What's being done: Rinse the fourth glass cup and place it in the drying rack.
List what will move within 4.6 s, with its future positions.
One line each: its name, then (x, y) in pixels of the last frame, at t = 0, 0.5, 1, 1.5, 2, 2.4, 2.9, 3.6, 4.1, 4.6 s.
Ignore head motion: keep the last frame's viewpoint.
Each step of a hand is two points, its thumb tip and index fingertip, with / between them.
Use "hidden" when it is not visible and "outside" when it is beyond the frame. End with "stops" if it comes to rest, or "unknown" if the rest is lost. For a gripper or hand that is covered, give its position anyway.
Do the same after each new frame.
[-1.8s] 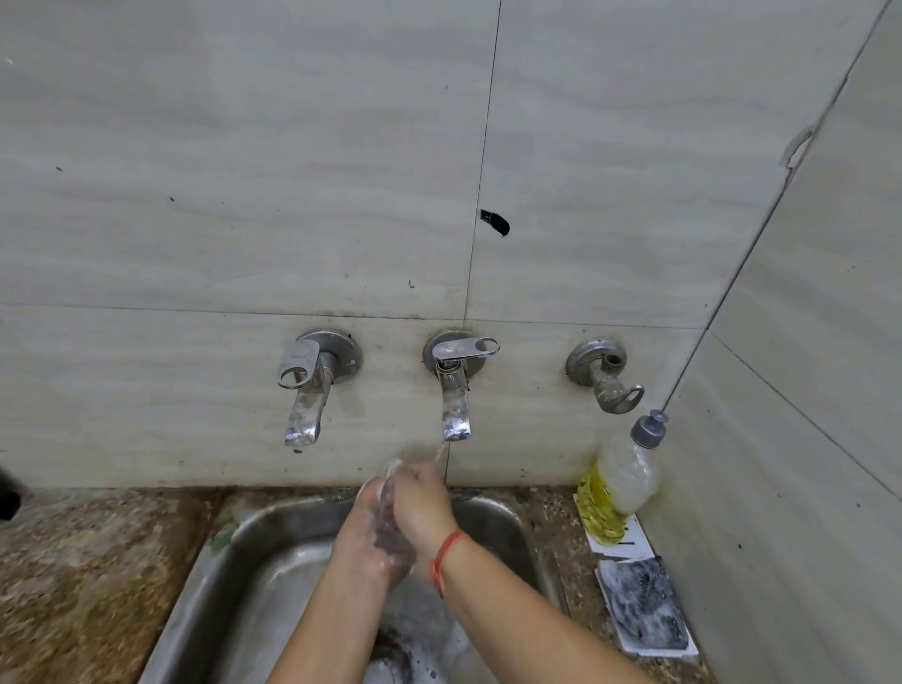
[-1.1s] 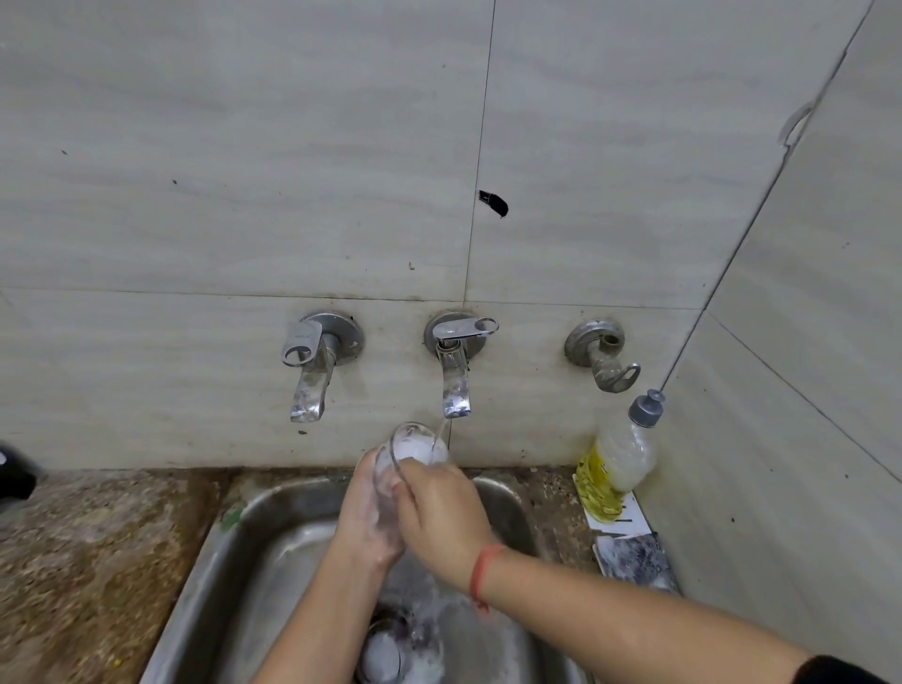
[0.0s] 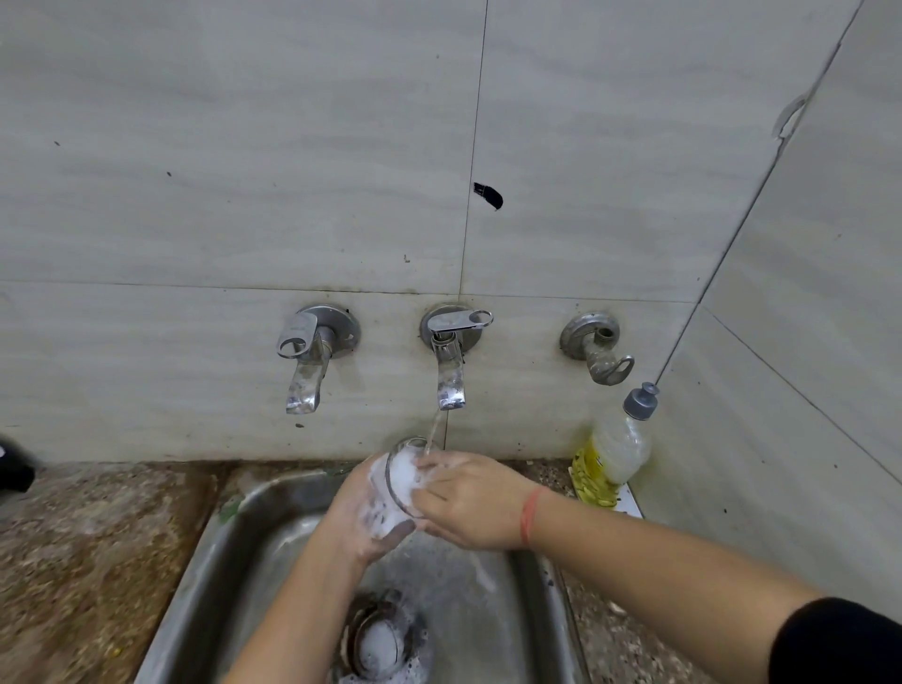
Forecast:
clear glass cup with handle: (399, 482) (396, 475) (400, 462) (399, 473) (400, 479) (401, 480) (397, 484) (403, 474) (396, 483) (396, 482)
right hand: (411, 504)/(426, 495) (401, 500)/(410, 504) (398, 495)/(401, 493) (392, 493)/(398, 493) (404, 513)/(407, 502) (413, 510)/(418, 506) (425, 503)/(409, 498) (401, 507)/(394, 496) (409, 520)/(406, 505) (414, 500)/(423, 496)

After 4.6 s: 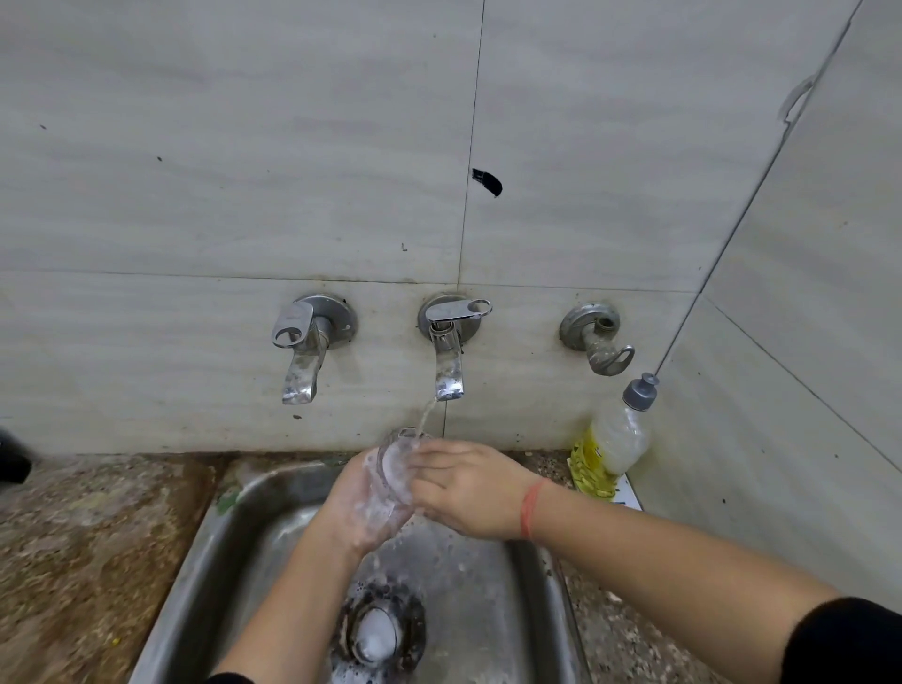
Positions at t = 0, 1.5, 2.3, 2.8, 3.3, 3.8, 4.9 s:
clear glass cup with handle: (395, 472) (462, 490) (468, 474) (476, 478) (446, 481) (414, 477) (440, 475)
left hand: (430, 451)/(426, 449) (434, 474)/(446, 484) (435, 437)/(461, 455) (405, 448)/(405, 440) (407, 467)/(412, 463) (411, 451)/(441, 458) (426, 457)/(453, 465)
right hand: (412, 490)/(421, 487) (490, 459)/(482, 469) (498, 451)/(486, 454) (505, 454)/(495, 463) (479, 458)/(468, 465) (443, 457)/(425, 462) (458, 448)/(434, 469)

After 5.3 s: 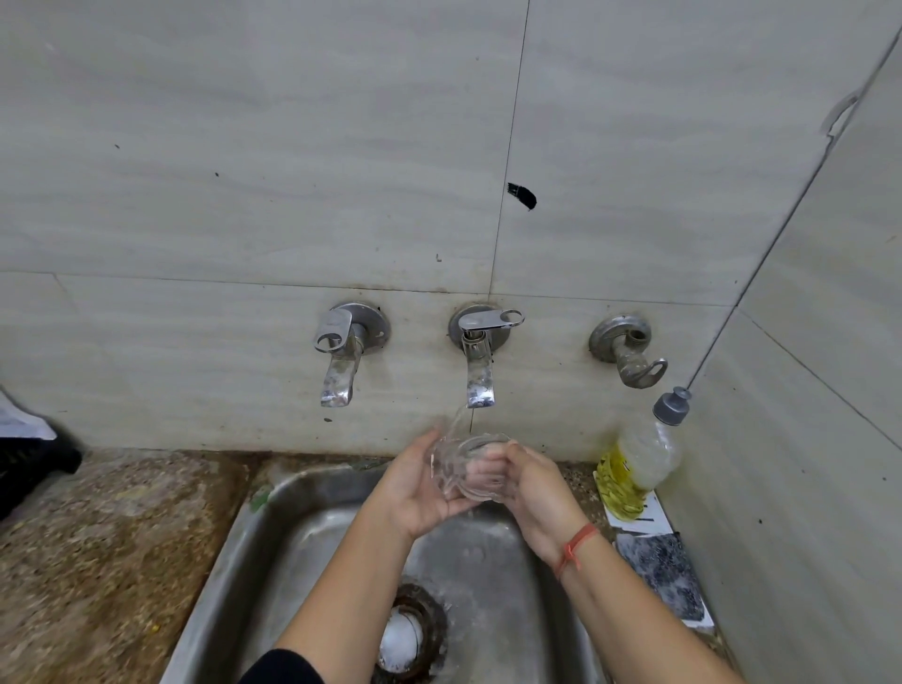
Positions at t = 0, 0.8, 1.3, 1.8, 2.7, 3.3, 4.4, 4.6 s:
clear glass cup with handle: (468, 467) (437, 471) (458, 469) (452, 467) (430, 478) (424, 477) (413, 460) (417, 458)
left hand: (445, 430)/(482, 453) (433, 446)/(438, 451) (471, 486)/(460, 440) (441, 448)/(434, 448) (427, 468)/(428, 456) (420, 448)/(440, 449) (404, 441)/(430, 441) (415, 445)/(436, 451)
right hand: (505, 444)/(478, 458) (455, 447)/(433, 459) (487, 462)/(473, 460) (471, 436)/(439, 444) (428, 446)/(406, 466) (437, 439)/(424, 465) (420, 483)/(424, 477) (413, 480)/(416, 478)

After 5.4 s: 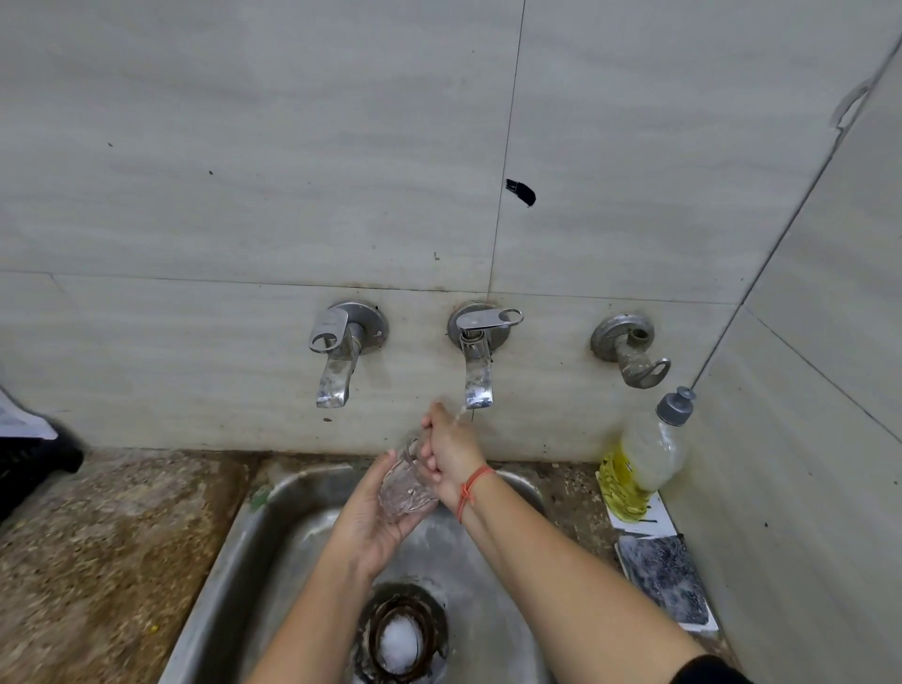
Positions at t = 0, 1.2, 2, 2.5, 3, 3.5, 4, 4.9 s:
clear glass cup with handle: (407, 482) (415, 464) (419, 473) (424, 458) (427, 464) (407, 479) (438, 480) (409, 469)
left hand: (402, 452)/(420, 455) (402, 439)/(437, 446) (414, 451)/(438, 455) (425, 447)/(446, 447) (416, 442)/(438, 439) (420, 451)/(446, 457) (452, 480)/(449, 459) (403, 441)/(409, 456)
right hand: (435, 406)/(422, 427) (431, 495)/(425, 486) (430, 493)/(432, 490) (421, 473)/(418, 478) (417, 495)/(416, 490) (425, 499)/(422, 493) (445, 449)/(436, 462) (438, 456)/(419, 462)

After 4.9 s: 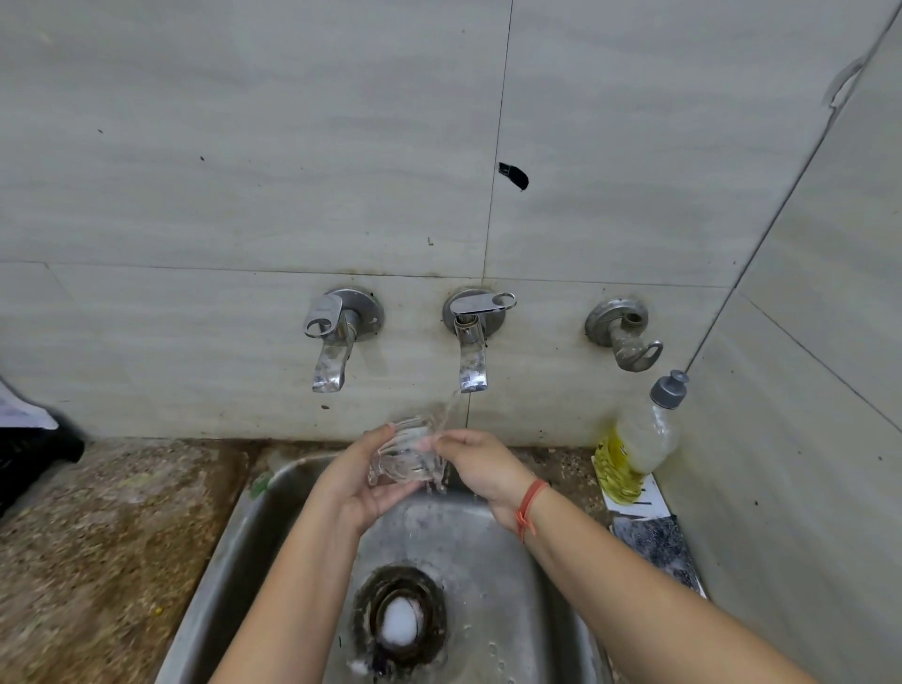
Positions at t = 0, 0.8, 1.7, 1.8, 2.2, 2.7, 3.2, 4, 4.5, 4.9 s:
clear glass cup with handle: (406, 454) (469, 442) (400, 451) (399, 450) (400, 450) (419, 459) (419, 473) (475, 446) (436, 422) (429, 425)
left hand: (399, 427)/(405, 441) (477, 451)/(460, 409) (374, 433)/(410, 444) (374, 432)/(410, 442) (378, 432)/(412, 440) (413, 442)/(451, 479) (406, 440)/(444, 447) (478, 471)/(479, 409) (430, 405)/(442, 409) (419, 412)/(437, 421)
right hand: (434, 440)/(416, 447) (494, 436)/(470, 438) (422, 430)/(405, 429) (423, 419)/(409, 418) (418, 366)/(408, 413) (441, 466)/(440, 465) (434, 443)/(445, 472) (495, 435)/(487, 441) (518, 299)/(496, 327) (496, 287)/(499, 302)

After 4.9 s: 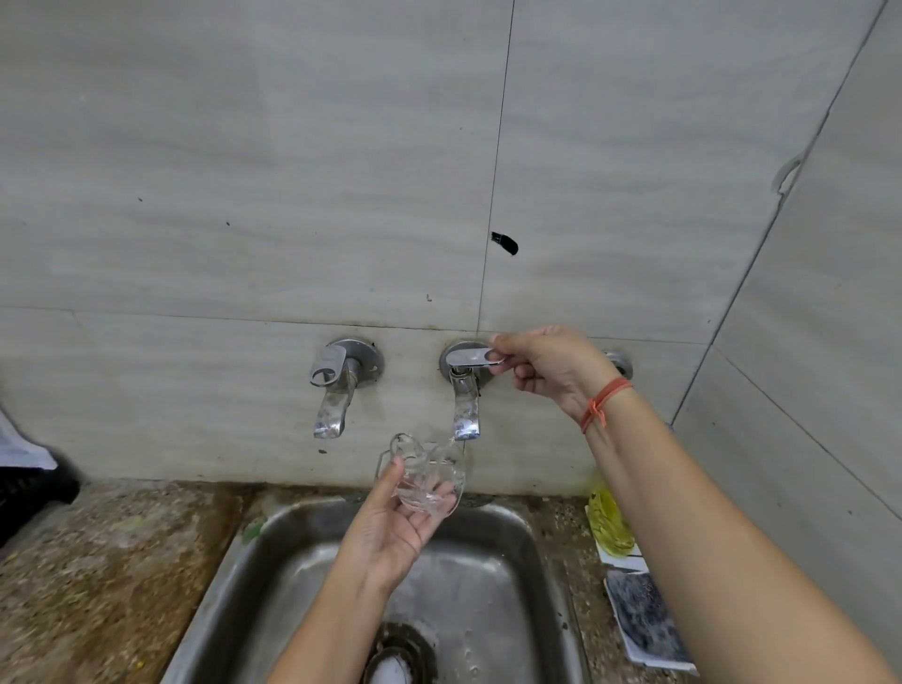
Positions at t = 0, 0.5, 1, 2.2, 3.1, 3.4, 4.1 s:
clear glass cup with handle: (424, 471) (399, 509) (382, 539) (423, 584) outside outside outside
chrome tap lever handle: (476, 357) (455, 369) (457, 372) (457, 372) (457, 372) hidden hidden
left hand: (414, 458)/(431, 467) (406, 502)/(397, 487) (400, 554)/(360, 496) (336, 574)/(328, 558) outside unknown
right hand: (489, 341)/(492, 356) (462, 375)/(465, 392) (476, 395)/(467, 420) (422, 578)/(432, 519) outside outside outside

